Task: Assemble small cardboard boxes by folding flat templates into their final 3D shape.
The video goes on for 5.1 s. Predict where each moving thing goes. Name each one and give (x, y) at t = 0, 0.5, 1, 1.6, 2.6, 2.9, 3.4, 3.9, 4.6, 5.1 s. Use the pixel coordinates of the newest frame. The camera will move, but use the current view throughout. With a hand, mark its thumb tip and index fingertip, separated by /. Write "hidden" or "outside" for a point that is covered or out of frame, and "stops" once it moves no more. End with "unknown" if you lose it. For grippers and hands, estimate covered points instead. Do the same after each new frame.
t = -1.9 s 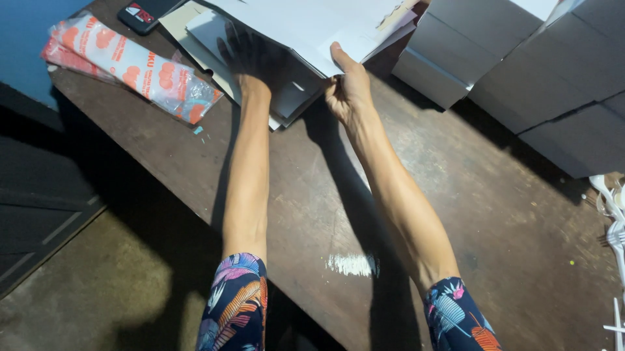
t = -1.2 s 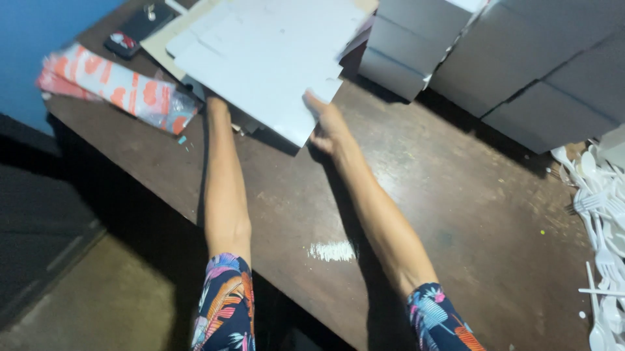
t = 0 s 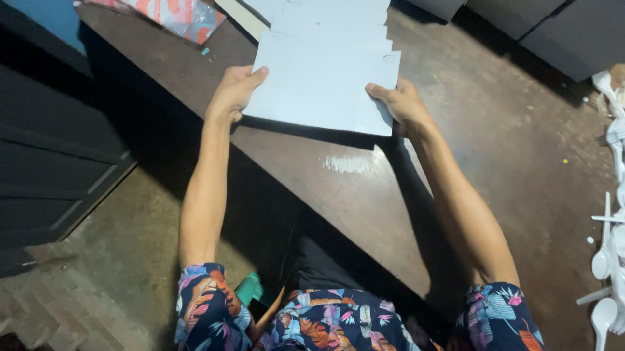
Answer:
bunch of flat cardboard box templates: (325, 57) (340, 97) (369, 119) (380, 104) (373, 106) (368, 102) (376, 104) (398, 96) (405, 115) (371, 107)
left hand: (265, 68)/(270, 78) (278, 110)/(280, 115) (298, 105)/(293, 103) (304, 82)/(297, 72) (305, 83)/(286, 68) (298, 75)/(280, 62) (292, 75)/(281, 73) (333, 72)/(360, 105) (354, 75)/(349, 65) (341, 49)/(332, 22)
right hand: (367, 86)/(372, 80) (383, 119)/(396, 110) (408, 152)/(408, 159) (414, 138)/(419, 163) (404, 143)/(411, 150) (334, 172)/(366, 131) (339, 149)/(336, 123) (396, 136)/(409, 91) (387, 172)/(386, 172) (402, 163)/(412, 141)

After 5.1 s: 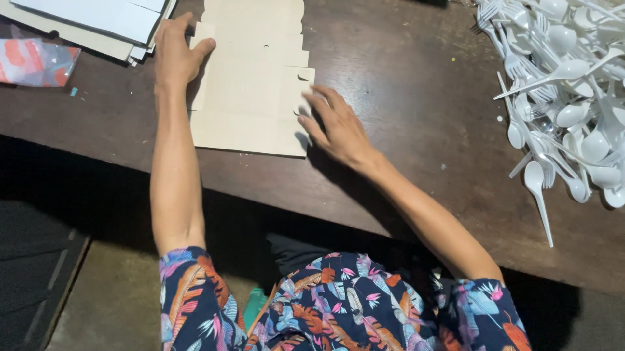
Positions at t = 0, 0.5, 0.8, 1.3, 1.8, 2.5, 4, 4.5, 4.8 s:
bunch of flat cardboard box templates: (252, 83) (268, 68) stops
scalloped cardboard box template with two holes: (252, 70) (247, 71) (247, 71) (246, 70) (239, 61) (250, 63) (418, 111) stops
left hand: (208, 40)/(185, 17) (183, 62)/(177, 63) (181, 62)/(171, 50) (190, 61)/(167, 63) (165, 35)/(161, 54) (175, 52)/(173, 63) (404, 155)/(400, 95) (403, 162)/(400, 97) (391, 203)/(409, 122)
right hand: (299, 122)/(302, 98) (285, 123)/(296, 86) (282, 123)/(295, 87) (282, 123)/(297, 86) (290, 111)/(301, 82) (315, 84)/(309, 89) (423, 144)/(445, 107) (409, 133)/(427, 94) (411, 142)/(424, 104)

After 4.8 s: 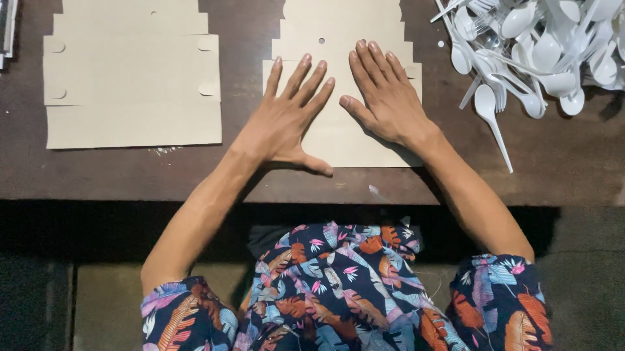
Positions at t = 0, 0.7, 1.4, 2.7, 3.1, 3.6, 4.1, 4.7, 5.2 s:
scalloped cardboard box template with two holes: (342, 68) (347, 59) (345, 56) (343, 58) (342, 56) (353, 90) (359, 64) (351, 75) (350, 75)
left hand: (334, 174)/(335, 77) (333, 97)/(329, 70) (316, 121)/(323, 64) (305, 147)/(324, 127) (277, 137)/(272, 86) (271, 130)/(266, 111) (283, 28)/(272, 6) (330, 103)/(324, 47) (332, 104)/(330, 51)
right hand: (344, 100)/(351, 52) (422, 54)/(395, 38) (348, 115)/(350, 64) (400, 163)/(401, 124) (397, 130)/(408, 89) (454, 138)/(457, 118) (441, 33)/(464, 11) (338, 117)/(341, 79) (387, 168)/(384, 118)

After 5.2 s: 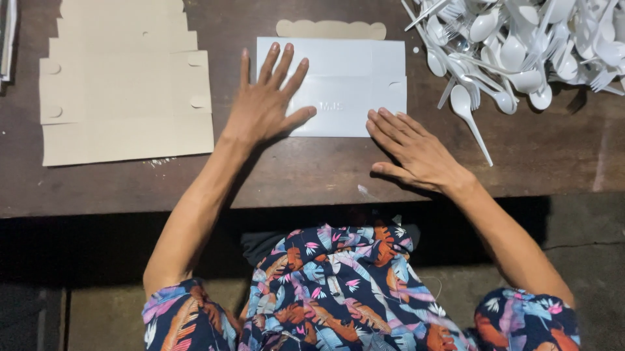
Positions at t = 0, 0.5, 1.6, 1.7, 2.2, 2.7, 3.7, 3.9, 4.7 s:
scalloped cardboard box template with two holes: (331, 83) (333, 82) (333, 83) (334, 82) (338, 81) (346, 111) (340, 91) (341, 102) (329, 125)
left hand: (317, 110)/(312, 62) (315, 164)/(330, 135) (302, 129)/(294, 96) (315, 126)/(310, 48) (318, 112)/(313, 31) (278, 143)/(320, 113) (281, 163)/(304, 140) (301, 170)/(308, 137) (316, 135)/(298, 89)
right hand: (372, 167)/(366, 121) (375, 161)/(365, 124) (400, 165)/(401, 123) (401, 164)/(404, 122) (400, 165)/(404, 121) (436, 72)/(434, 43) (396, 22)/(389, 12) (398, 65)/(387, 52) (354, 190)/(347, 169)

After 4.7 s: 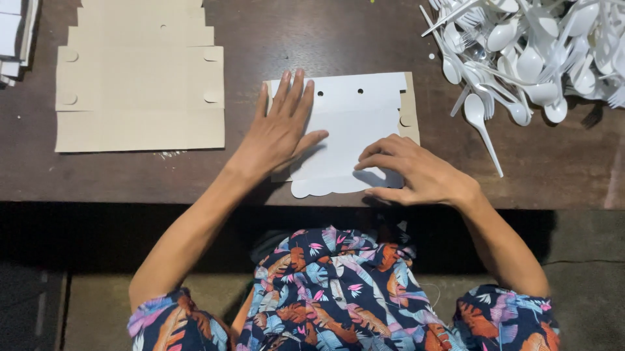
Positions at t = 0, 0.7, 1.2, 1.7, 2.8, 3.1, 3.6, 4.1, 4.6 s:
scalloped cardboard box template with two holes: (342, 127) (344, 128) (346, 131) (349, 127) (349, 124) (349, 126) (356, 122) (353, 113) (345, 111)
left hand: (328, 136)/(312, 89) (327, 127)/(314, 79) (328, 128)/(315, 80) (367, 123)/(368, 78) (324, 158)/(285, 97) (325, 145)/(292, 114) (344, 132)/(307, 87) (330, 121)/(323, 66) (327, 104)/(319, 51)
right hand: (363, 194)/(357, 172) (345, 126)/(349, 82) (383, 102)/(383, 66) (358, 115)/(368, 69) (367, 147)/(367, 79) (367, 147)/(366, 79) (372, 124)/(369, 76) (386, 103)/(384, 73) (373, 72)/(381, 44)

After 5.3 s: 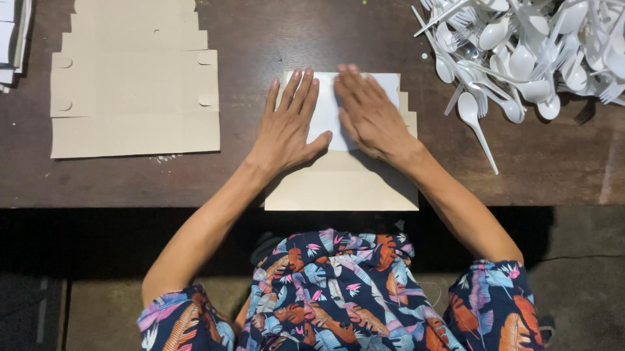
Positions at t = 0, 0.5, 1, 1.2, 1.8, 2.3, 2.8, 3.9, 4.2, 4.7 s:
scalloped cardboard box template with two holes: (341, 138) (344, 141) (343, 138) (342, 140) (344, 138) (340, 147) (344, 158) stops
left hand: (330, 133)/(317, 82) (335, 130)/(321, 79) (328, 113)/(324, 72) (318, 122)/(308, 72) (326, 141)/(309, 73) (332, 54)/(300, 46) (337, 91)/(327, 50) (375, 98)/(369, 58) (323, 100)/(308, 54) (324, 101)/(306, 53)
right hand: (341, 115)/(334, 80) (370, 115)/(371, 81) (374, 115)/(375, 80) (367, 113)/(372, 80) (370, 138)/(372, 82) (383, 61)/(393, 55) (365, 70)/(376, 57) (381, 95)/(381, 62) (381, 94)/(381, 61) (361, 91)/(362, 55)

